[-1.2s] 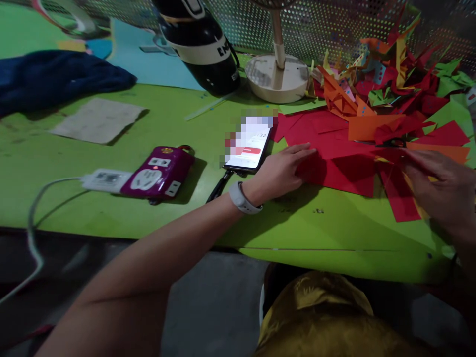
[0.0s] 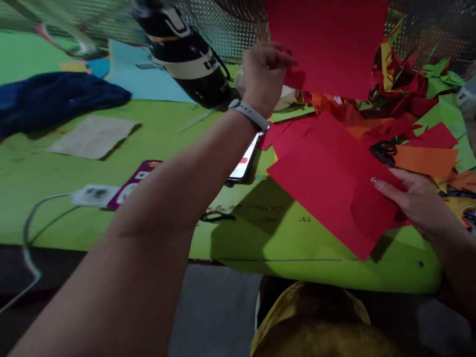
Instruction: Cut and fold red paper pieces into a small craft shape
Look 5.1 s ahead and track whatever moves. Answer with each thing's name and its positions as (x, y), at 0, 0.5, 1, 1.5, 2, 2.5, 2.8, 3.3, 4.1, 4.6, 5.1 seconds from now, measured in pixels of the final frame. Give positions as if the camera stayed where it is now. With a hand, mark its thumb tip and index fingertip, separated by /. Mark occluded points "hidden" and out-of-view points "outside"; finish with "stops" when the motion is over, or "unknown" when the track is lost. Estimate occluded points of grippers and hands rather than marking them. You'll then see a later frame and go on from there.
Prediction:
red paper piece with folds: (336, 183) (346, 216) (330, 196) (326, 193) (314, 193) (311, 190) (309, 189) (307, 187) (311, 188) (305, 180) (304, 183)
flat red paper sheet: (327, 42) (318, 104) stops
left hand: (295, 74)/(295, 71) (328, 224)/(348, 181) (309, 212)/(319, 209) (307, 207)/(287, 217) (304, 204)/(287, 214) (300, 198)/(286, 209) (298, 197)/(286, 209) (299, 198)/(285, 209) (300, 197)/(287, 209) (299, 215)/(327, 205) (303, 262)/(329, 207)
right hand: (371, 180)/(364, 176) (357, 189)/(348, 181) (356, 206)/(351, 175) (344, 197)/(350, 203) (325, 243)/(317, 200) (323, 252)/(316, 205) (322, 251)/(315, 206) (318, 245)/(312, 204) (322, 244)/(315, 206) (322, 243)/(315, 207) (325, 244)/(320, 202)

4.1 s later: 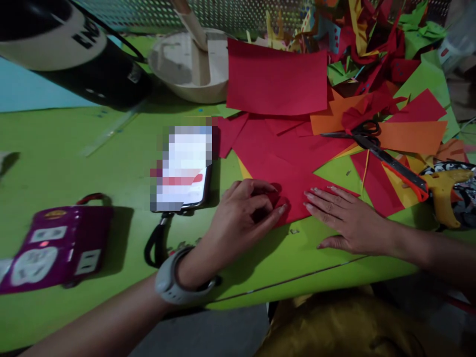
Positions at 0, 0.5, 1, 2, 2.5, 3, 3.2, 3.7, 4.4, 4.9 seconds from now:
red paper piece with folds: (294, 190) (285, 183) (284, 187) (295, 197) (296, 187) (288, 203) (318, 230) (326, 220) (317, 198) (326, 194)
left hand: (282, 205)/(270, 220) (285, 226)/(314, 209) (300, 274)/(317, 211) (253, 285)/(276, 225) (243, 232)/(259, 193) unknown
right hand: (317, 247)/(302, 208) (316, 245)/(302, 209) (320, 246)/(307, 202) (332, 202)/(323, 178) (301, 183)/(306, 166) (336, 181)/(348, 183) (349, 204)/(345, 215) (353, 206)/(333, 214) (339, 196)/(351, 202) (338, 195)/(349, 197)

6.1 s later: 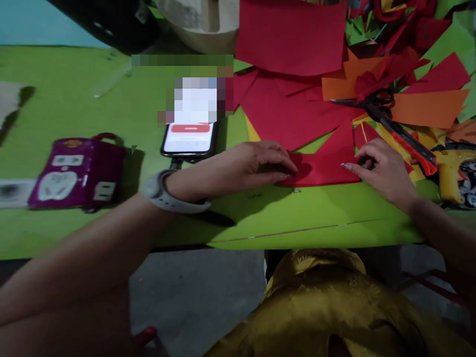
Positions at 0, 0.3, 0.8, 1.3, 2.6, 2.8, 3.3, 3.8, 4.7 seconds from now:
left hand: (290, 173)/(299, 177) (286, 153)/(276, 155) (296, 175)/(280, 180) (293, 178)/(277, 183) (288, 184)/(327, 179) (285, 187)/(328, 184) (284, 189)/(316, 188) (288, 192)/(323, 188) (267, 194)/(310, 187)
right hand: (341, 164)/(354, 165) (341, 164)/(353, 167) (342, 163)/(360, 167) (341, 168)/(356, 170) (337, 170)/(354, 173) (337, 171)/(354, 174) (337, 173)/(353, 174) (335, 188)/(334, 159) (334, 230)/(333, 174)

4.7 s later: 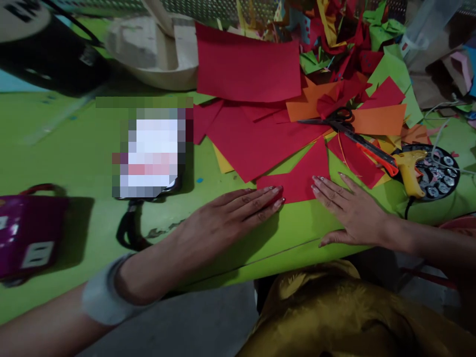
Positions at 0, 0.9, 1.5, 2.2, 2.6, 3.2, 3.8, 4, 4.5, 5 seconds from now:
black and orange utility knife: (374, 152) (374, 152) (374, 152) (374, 152) (372, 142) (369, 141) (327, 156) (323, 157) (321, 163) (321, 167)
red paper piece with folds: (299, 181) (310, 181) (284, 146) (265, 168) (264, 163) (241, 151) (265, 156) (266, 155) (270, 156) (270, 156)
left hand: (244, 219)/(286, 205) (263, 197)/(282, 174) (115, 113)/(178, 98) (272, 224)/(271, 175) (256, 191)/(267, 185) (245, 201)/(258, 190) (243, 190)/(260, 180) (261, 198)/(274, 169) (269, 228)/(276, 178) (272, 225)/(277, 177)
right hand: (318, 242)/(310, 187) (325, 197)/(330, 187) (316, 173)/(306, 172) (336, 177)/(325, 151) (364, 149)/(372, 139) (368, 152)/(370, 138) (330, 158)/(325, 153) (331, 159)/(324, 153) (327, 165)/(316, 162) (328, 169)/(316, 164)

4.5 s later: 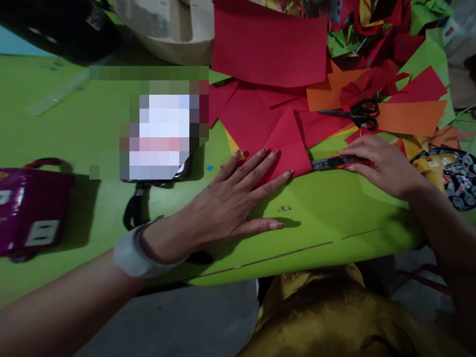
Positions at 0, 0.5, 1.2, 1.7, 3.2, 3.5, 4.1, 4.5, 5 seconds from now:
black and orange utility knife: (341, 162) (340, 165) (339, 169) (335, 168) (319, 174) (314, 177) (315, 179) (311, 178) (300, 179)
left hand: (280, 225)/(293, 173) (282, 222)/(293, 173) (285, 228)/(290, 164) (288, 227)/(289, 163) (286, 231)/(287, 160) (283, 228)/(286, 160) (256, 175)/(274, 163) stops
right hand: (345, 163)/(332, 159) (347, 168)/(333, 161) (344, 172)/(332, 166) (345, 170)/(330, 165) (332, 177)/(320, 169) (328, 180)/(315, 172) (328, 181)/(314, 173) (323, 179)/(309, 173) (316, 180)/(302, 174)

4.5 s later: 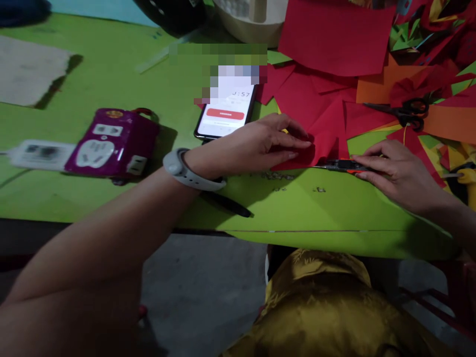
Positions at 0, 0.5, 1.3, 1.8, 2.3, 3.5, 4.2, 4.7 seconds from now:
black and orange utility knife: (350, 166) (342, 163) (348, 170) (364, 166) (361, 174) (340, 170) (326, 170) (312, 196)
left hand: (298, 152)/(313, 149) (297, 152)/(311, 149) (304, 153)/(317, 154) (305, 154)/(307, 152) (304, 153)/(319, 151) (299, 151)/(318, 155) stops
right hand: (357, 170)/(343, 162) (352, 170)/(338, 162) (355, 174)/(341, 166) (380, 176)/(367, 166) (370, 182)/(359, 170) (350, 175)/(337, 169) (336, 175)/(323, 173) (333, 198)/(320, 195)

